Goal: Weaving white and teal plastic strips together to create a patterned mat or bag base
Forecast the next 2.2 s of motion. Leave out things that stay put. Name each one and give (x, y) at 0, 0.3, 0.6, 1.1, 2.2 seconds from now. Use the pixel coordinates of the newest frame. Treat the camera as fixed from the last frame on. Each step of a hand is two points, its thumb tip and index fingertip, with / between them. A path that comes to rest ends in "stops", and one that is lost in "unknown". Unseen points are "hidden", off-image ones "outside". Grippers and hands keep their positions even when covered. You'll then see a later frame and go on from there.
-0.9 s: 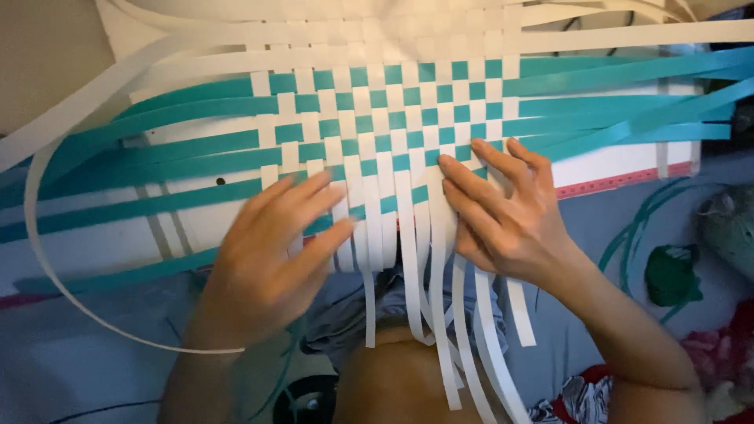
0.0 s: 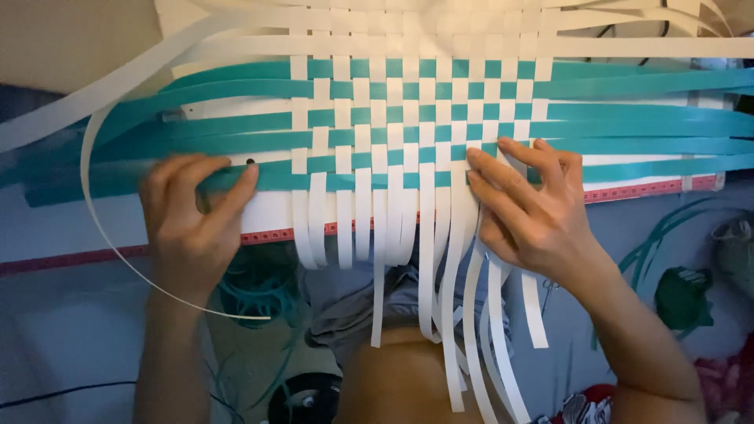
left hand: (248, 181)/(252, 167) (271, 202)/(269, 180) (278, 204)/(281, 178) (274, 205)/(278, 166) (384, 245)/(411, 209)
right hand: (485, 198)/(472, 182) (489, 194)/(474, 177) (484, 195)/(473, 173) (483, 196)/(471, 176) (418, 197)/(407, 181)

